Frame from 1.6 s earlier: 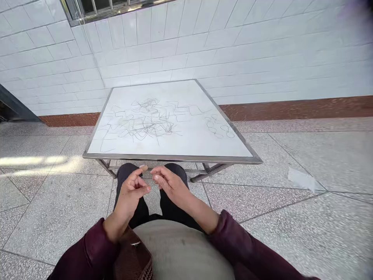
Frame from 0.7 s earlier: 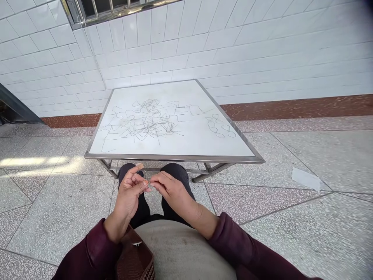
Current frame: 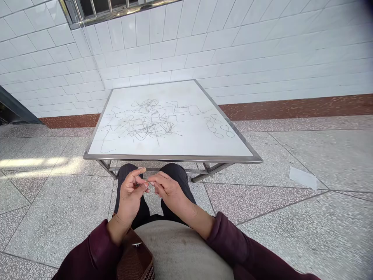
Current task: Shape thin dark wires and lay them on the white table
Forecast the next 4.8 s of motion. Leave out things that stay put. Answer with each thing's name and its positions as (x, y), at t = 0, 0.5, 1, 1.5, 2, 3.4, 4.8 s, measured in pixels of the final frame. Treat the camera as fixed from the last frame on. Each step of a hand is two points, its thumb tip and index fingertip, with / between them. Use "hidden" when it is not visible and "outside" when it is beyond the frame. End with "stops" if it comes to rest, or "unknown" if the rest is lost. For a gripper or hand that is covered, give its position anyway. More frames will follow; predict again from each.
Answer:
right hand: (153, 181)/(147, 185) (158, 180)/(149, 179) (158, 180)/(149, 177) (157, 183)/(148, 181) (153, 185)/(151, 183) (151, 184)/(150, 177) (153, 184)/(152, 188)

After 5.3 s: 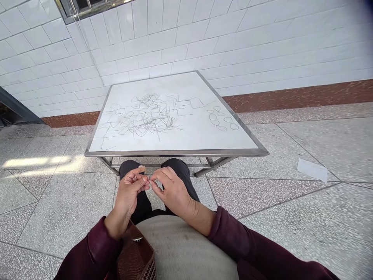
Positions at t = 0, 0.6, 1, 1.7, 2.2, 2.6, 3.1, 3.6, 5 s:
thin dark wire: (149, 178) (146, 179) (144, 180) (149, 179) (150, 180) (149, 178) (149, 180) (151, 175) (237, 139)
right hand: (154, 179)/(151, 183) (153, 185)/(146, 187) (152, 184)/(147, 185) (155, 176)/(152, 178) (156, 178)/(153, 174) (155, 178)/(155, 175) (155, 181)/(153, 176) (157, 178)/(154, 178) (245, 139)/(238, 140)

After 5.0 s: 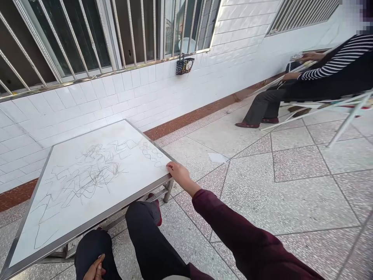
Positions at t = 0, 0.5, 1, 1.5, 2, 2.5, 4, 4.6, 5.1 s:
thin dark wire: (166, 167) (165, 165) (163, 167) (162, 170) (143, 210) (137, 222) (136, 228) (147, 205) (163, 177)
right hand: (169, 166)/(167, 168) (170, 163)/(167, 164) (164, 167)/(163, 167) (166, 168)/(164, 170) (146, 208)/(144, 204) (142, 219)/(134, 213) (140, 235)/(139, 223) (154, 213)/(151, 214) (169, 177)/(165, 178)

